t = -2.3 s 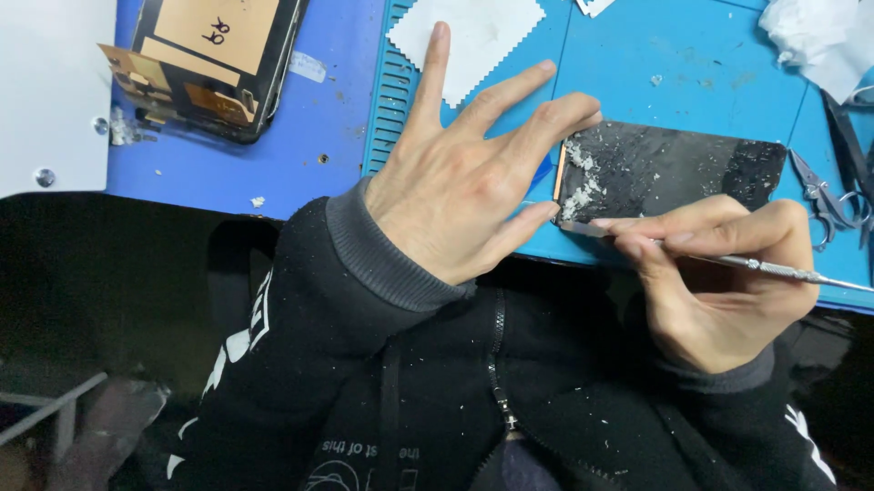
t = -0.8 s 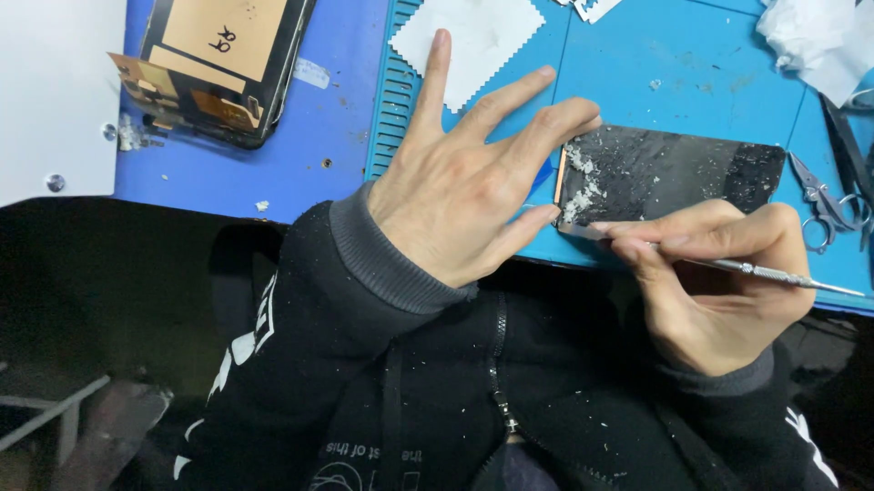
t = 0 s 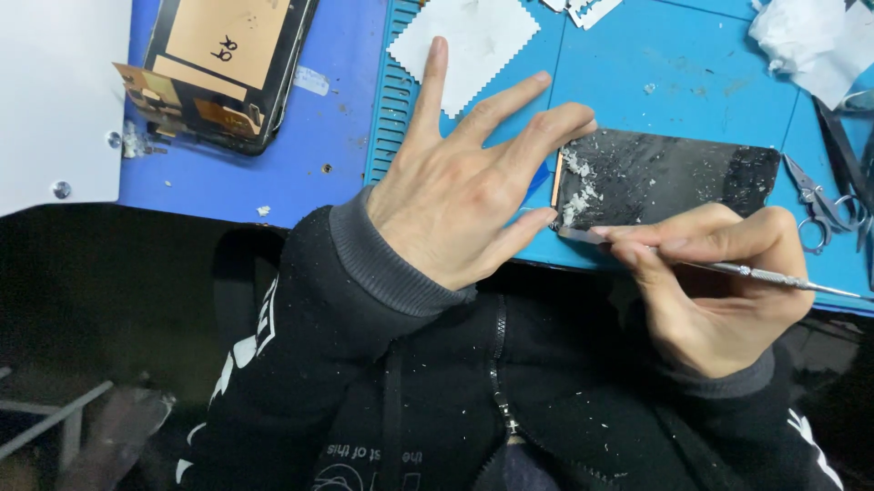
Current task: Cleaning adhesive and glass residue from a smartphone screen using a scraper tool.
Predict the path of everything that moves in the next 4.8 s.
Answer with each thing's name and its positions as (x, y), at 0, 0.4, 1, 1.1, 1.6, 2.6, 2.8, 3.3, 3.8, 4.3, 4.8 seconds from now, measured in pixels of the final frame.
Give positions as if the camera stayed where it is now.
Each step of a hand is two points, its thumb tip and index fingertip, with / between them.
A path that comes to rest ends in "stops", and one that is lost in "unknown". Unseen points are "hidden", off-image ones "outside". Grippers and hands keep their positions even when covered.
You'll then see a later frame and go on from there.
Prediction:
silver metal scraper tool: (716, 266) (716, 254) (724, 258) (723, 263) (727, 255) (732, 249) (738, 252) (739, 249) (717, 241) (707, 241) (703, 245)
left hand: (548, 214)/(578, 103) (550, 212)/(580, 101) (550, 211)/(580, 104) (549, 211)/(580, 103) (549, 212)/(579, 105) (570, 221)/(614, 111) (572, 222)/(619, 111) (561, 215)/(612, 111) (547, 202)/(581, 105) (545, 201)/(581, 104) (542, 202)/(576, 99)
right hand: (630, 228)/(692, 230) (633, 228)/(696, 231) (636, 226)/(697, 231) (636, 226)/(698, 229) (639, 227)/(700, 228) (642, 243)/(684, 242) (652, 240)/(693, 237) (648, 238)/(692, 241) (644, 218)/(697, 223) (635, 219)/(684, 221) (629, 220)/(679, 221)

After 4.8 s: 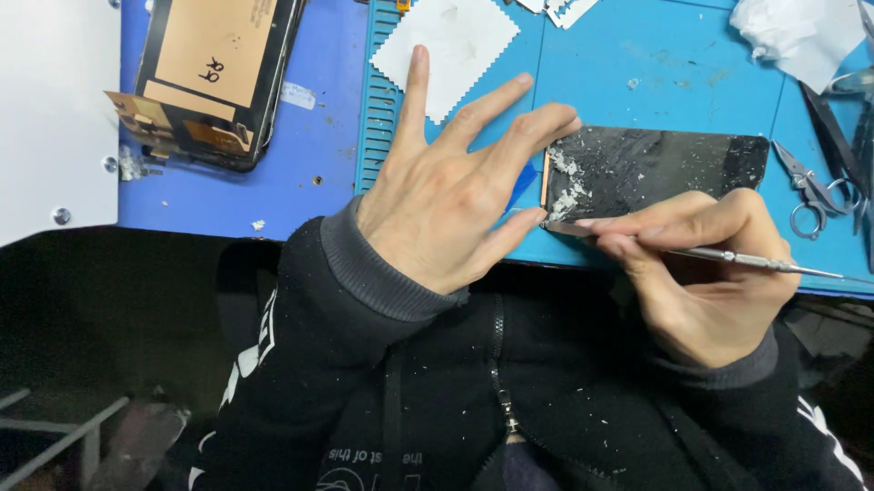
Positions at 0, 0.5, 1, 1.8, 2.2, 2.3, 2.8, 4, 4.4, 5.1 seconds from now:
silver metal scraper tool: (701, 252) (702, 257) (720, 257) (736, 245) (708, 260) (743, 262) (721, 262) (756, 245) (768, 246) (726, 254)
left hand: (538, 216)/(564, 115) (540, 216)/(564, 112) (538, 215)/(565, 111) (543, 215)/(567, 114) (548, 221)/(588, 117) (550, 224)/(588, 121) (553, 229)/(588, 121) (555, 233)/(590, 126) (547, 233)/(583, 129) (545, 222)/(571, 118)
right hand: (626, 230)/(675, 229) (622, 229)/(675, 230) (629, 226)/(684, 230) (637, 218)/(693, 223) (630, 237)/(684, 245) (635, 239)/(682, 247) (623, 246)/(668, 258) (666, 235)/(720, 220) (658, 236)/(705, 235) (654, 220)/(714, 230)

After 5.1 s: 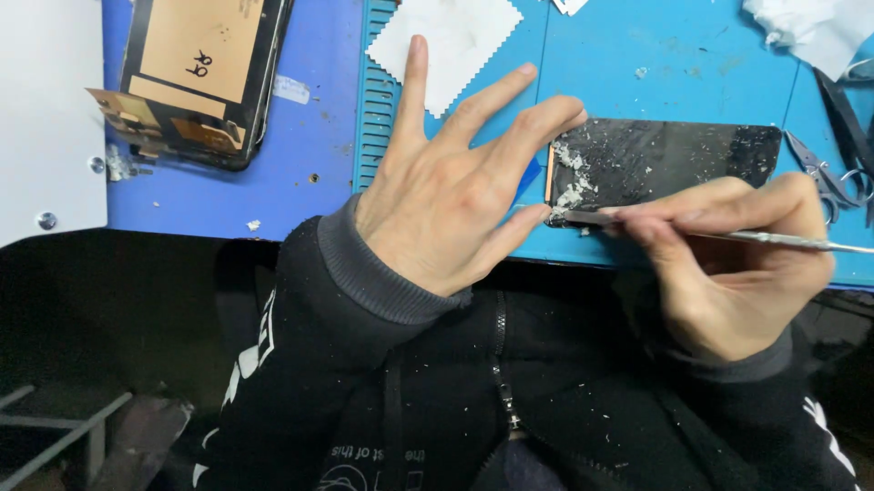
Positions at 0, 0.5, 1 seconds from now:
silver metal scraper tool: (729, 236) (753, 235) (737, 235)

